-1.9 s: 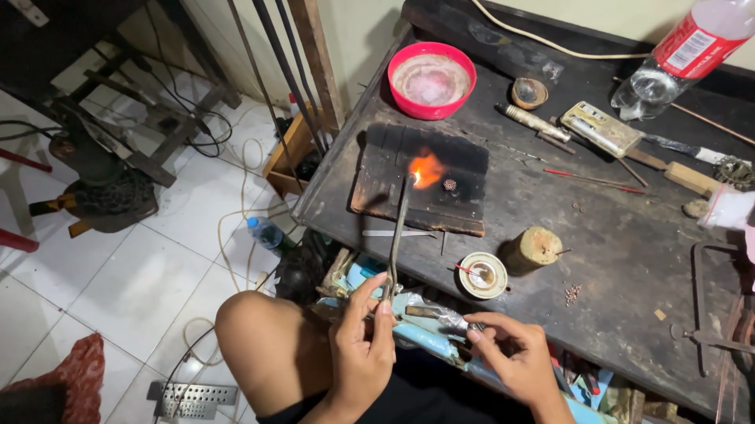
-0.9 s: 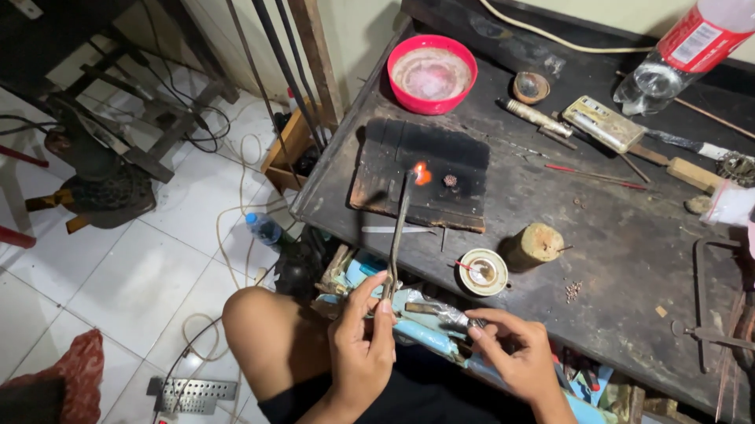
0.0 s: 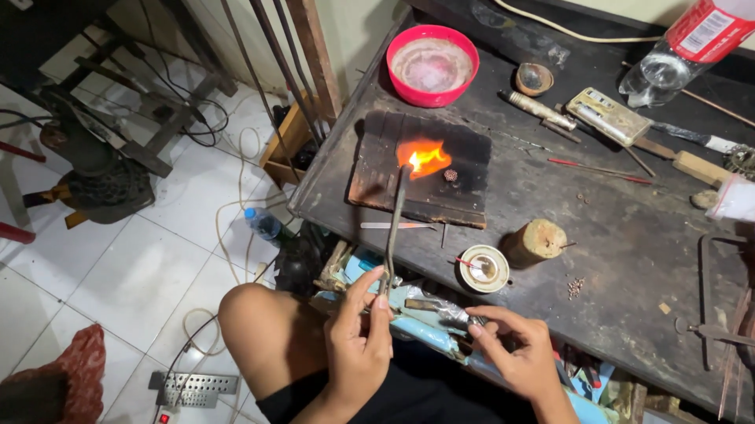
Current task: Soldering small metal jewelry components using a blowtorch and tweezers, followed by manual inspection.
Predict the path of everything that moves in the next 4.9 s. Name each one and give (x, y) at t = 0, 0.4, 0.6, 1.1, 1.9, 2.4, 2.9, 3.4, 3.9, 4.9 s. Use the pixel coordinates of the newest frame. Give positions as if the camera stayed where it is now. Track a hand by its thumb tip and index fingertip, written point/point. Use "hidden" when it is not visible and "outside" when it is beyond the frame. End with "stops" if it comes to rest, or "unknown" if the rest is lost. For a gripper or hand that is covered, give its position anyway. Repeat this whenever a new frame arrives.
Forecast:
metal gas blowtorch: (390, 247) (389, 246) (398, 252) (394, 246) (383, 243) (367, 236) (365, 233) (371, 236) (408, 249) (364, 230)
left hand: (382, 300)/(381, 271) (379, 298)/(381, 269) (388, 303)/(391, 273) (385, 299)/(387, 270) (373, 292)/(374, 264) (359, 283)/(355, 252) (356, 282)/(353, 250) (360, 285)/(357, 253) (392, 297)/(397, 270) (353, 279)/(350, 245)

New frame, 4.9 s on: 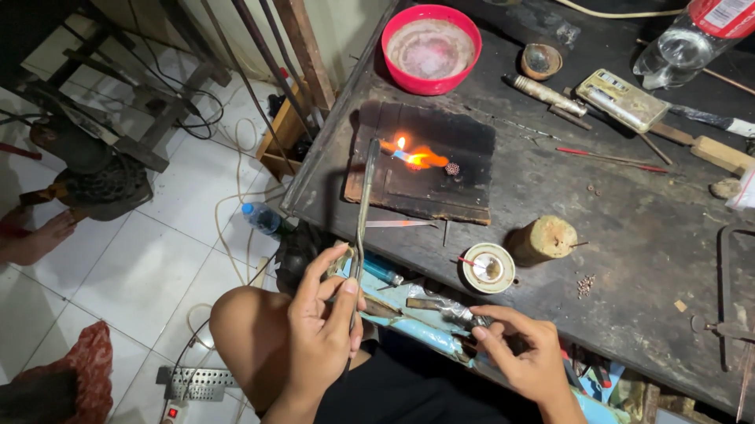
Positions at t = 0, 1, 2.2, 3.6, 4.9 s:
left hand: (350, 283)/(346, 247) (355, 284)/(354, 249) (359, 288)/(359, 258) stops

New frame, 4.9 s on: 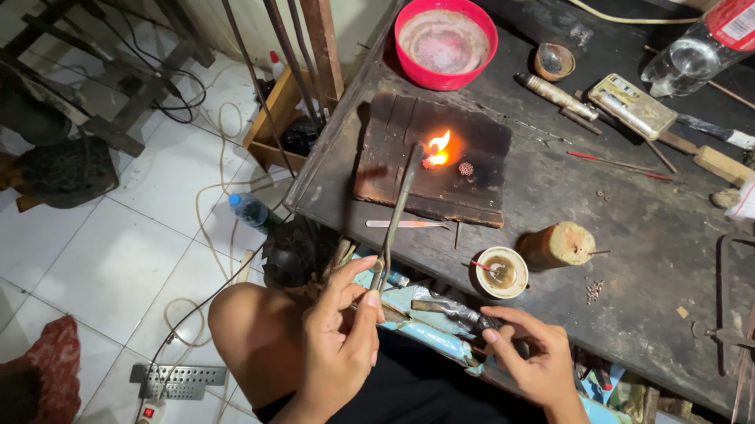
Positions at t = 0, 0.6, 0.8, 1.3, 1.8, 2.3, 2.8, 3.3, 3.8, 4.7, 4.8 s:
metal gas blowtorch: (389, 238) (433, 247) (442, 250) (419, 241) (396, 238) (400, 238) (404, 238) (435, 256) stops
left hand: (371, 294)/(376, 263) (401, 300)/(428, 263) (411, 307)/(440, 268) (396, 290)/(412, 257) (380, 290)/(387, 255) (382, 289)/(389, 255) (385, 292)/(392, 255) (412, 307)/(422, 274) stops

